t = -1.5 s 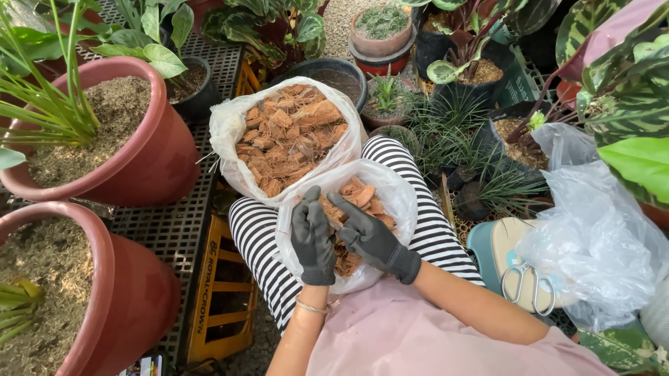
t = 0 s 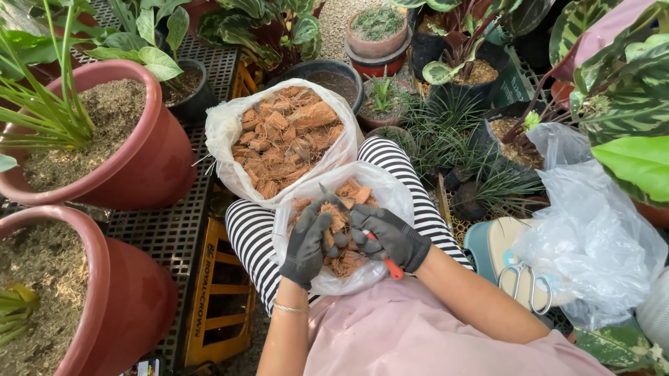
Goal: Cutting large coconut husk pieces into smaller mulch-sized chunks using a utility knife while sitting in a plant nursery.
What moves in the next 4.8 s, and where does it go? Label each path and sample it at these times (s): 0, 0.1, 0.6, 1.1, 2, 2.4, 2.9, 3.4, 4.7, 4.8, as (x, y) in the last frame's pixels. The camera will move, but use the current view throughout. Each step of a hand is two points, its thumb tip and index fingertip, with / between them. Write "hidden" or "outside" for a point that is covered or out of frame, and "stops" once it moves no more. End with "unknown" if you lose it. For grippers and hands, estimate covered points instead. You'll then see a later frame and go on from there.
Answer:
red-handled knife: (363, 229) (361, 231) (362, 231) (366, 227) (343, 235) (340, 235) hidden hidden hidden hidden
left hand: (326, 214)/(321, 201) (327, 219)/(323, 202) (314, 204)/(314, 204) (333, 216)/(310, 201) (307, 203)/(313, 193) (304, 201)/(315, 189) (312, 205)/(323, 194) (317, 207)/(321, 191) (313, 206)/(320, 193) (310, 205)/(317, 192)
right hand: (353, 213)/(356, 222) (350, 217)/(353, 225) (348, 212)/(339, 217) (358, 206)/(349, 202) (339, 231)/(330, 208) (339, 234)/(330, 210) (340, 230)/(332, 201) (342, 229)/(333, 205) (341, 228)/(331, 205) (340, 225)/(329, 201)

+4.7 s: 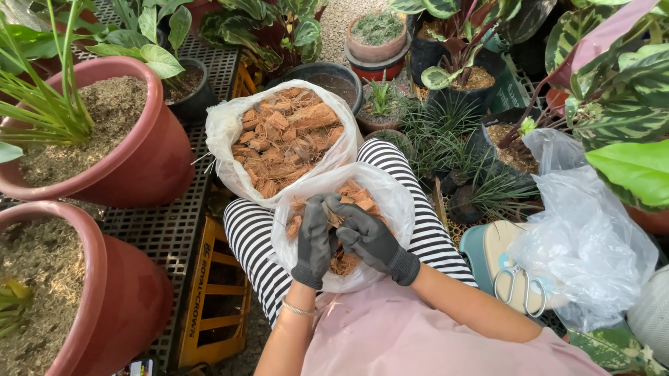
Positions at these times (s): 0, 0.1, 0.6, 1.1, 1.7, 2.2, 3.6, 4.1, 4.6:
left hand: (315, 206)/(322, 193) (312, 204)/(319, 192) (327, 210)/(330, 208) (330, 212)/(328, 205) (322, 201)/(326, 209) (324, 207)/(318, 201) (317, 220)/(331, 199) (310, 206)/(316, 191) (311, 201)/(323, 193)

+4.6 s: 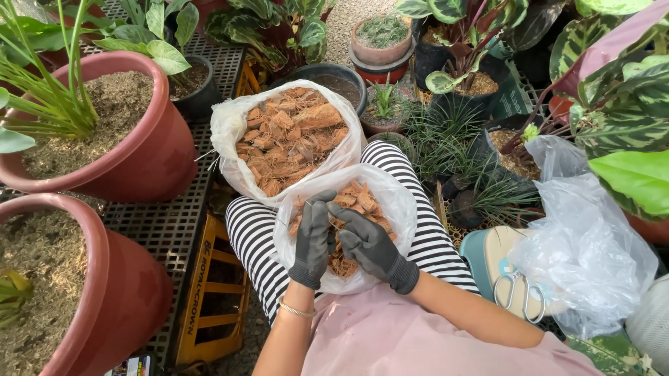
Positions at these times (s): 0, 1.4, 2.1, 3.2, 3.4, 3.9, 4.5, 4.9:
red-handled knife: hidden hidden hidden (355, 238) (352, 239) (363, 228) (380, 223) (367, 228)
left hand: (315, 202)/(327, 194) (323, 204)/(323, 198) (325, 200)/(333, 213) (337, 217)/(327, 201) (335, 221)/(326, 199) (322, 228)/(325, 202) (334, 232)/(338, 218) (313, 209)/(331, 208)
right hand: (342, 231)/(335, 210) (342, 233)/(332, 209) (342, 231)/(331, 220) (343, 229)/(333, 213) (343, 226)/(331, 212) (356, 213)/(344, 226) (368, 201)/(371, 223) (355, 207)/(358, 234)

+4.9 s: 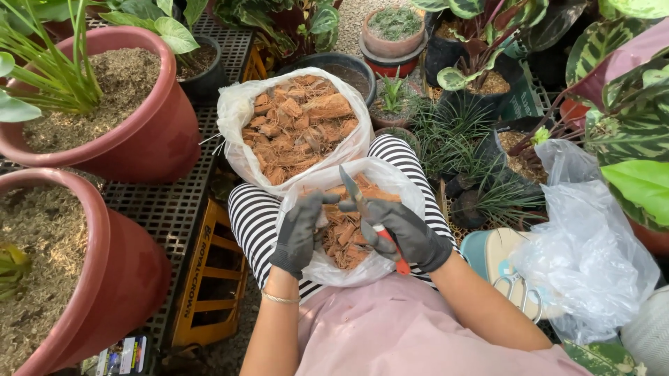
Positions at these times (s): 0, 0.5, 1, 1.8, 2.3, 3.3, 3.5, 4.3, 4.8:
red-handled knife: (374, 221) (353, 229) (352, 230) hidden hidden hidden hidden (346, 226) hidden
dark-edged coconut husk piece: (322, 216) (329, 211) (329, 208) (333, 210) (339, 213) stops
left hand: (317, 200)/(336, 200) (320, 192)/(335, 193) (307, 192)/(333, 180) (336, 198)/(348, 193) (329, 196)/(343, 190) (346, 211)/(338, 187) (346, 217)/(337, 189) (338, 234)/(334, 202) (330, 212)/(341, 194)
right hand: (362, 200)/(364, 228) (357, 223)/(342, 201) (347, 225)/(339, 201) (347, 230)/(339, 207) (347, 221)/(338, 209) (347, 224)/(340, 205) (345, 225)/(338, 208) (347, 227)/(341, 192) (346, 224)/(340, 197)

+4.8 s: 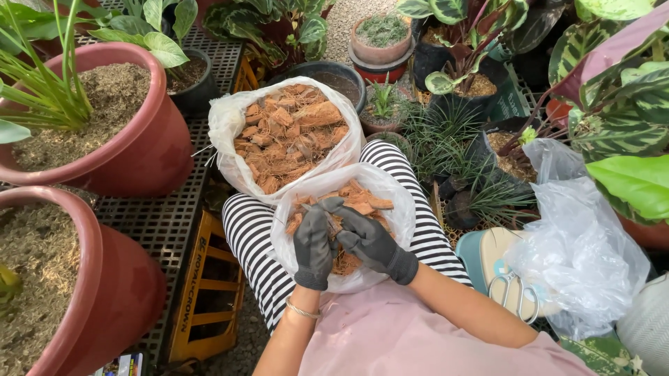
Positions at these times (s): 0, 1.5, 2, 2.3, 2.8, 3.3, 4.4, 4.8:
left hand: (325, 219)/(335, 200) (325, 197)/(332, 207) (330, 210)/(332, 221) (327, 216)/(326, 201) (313, 214)/(312, 198) (309, 207)/(318, 190) (320, 201)/(331, 197) (320, 200)/(330, 195)
right hand: (342, 230)/(335, 203) (345, 225)/(339, 208) (351, 218)/(341, 210) (352, 218)/(342, 218) (367, 209)/(364, 185) (375, 195)/(367, 182) (344, 233)/(336, 210) (347, 227)/(336, 211)

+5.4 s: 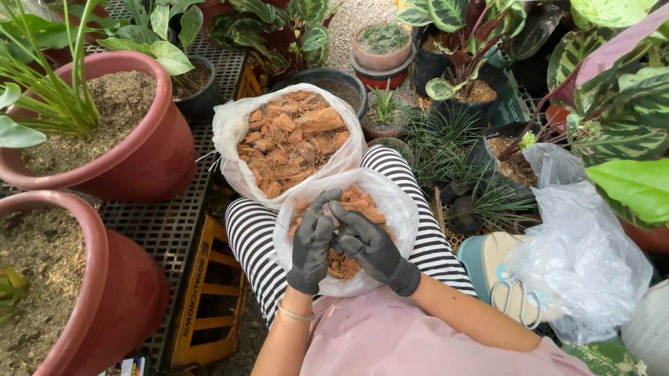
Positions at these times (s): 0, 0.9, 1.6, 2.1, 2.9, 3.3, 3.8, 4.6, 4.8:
left hand: (327, 215)/(330, 193) (315, 206)/(325, 194) (310, 211)/(329, 196) (330, 218)/(330, 206) (329, 218)/(331, 207) (333, 221)/(337, 216) (329, 213)/(332, 213) (332, 212)/(337, 207) (334, 217)/(330, 204)
right hand: (340, 236)/(334, 210) (344, 229)/(337, 202) (335, 231)/(329, 215) (342, 231)/(339, 206) (343, 226)/(339, 203) (348, 233)/(337, 203) (347, 225)/(336, 199) stops

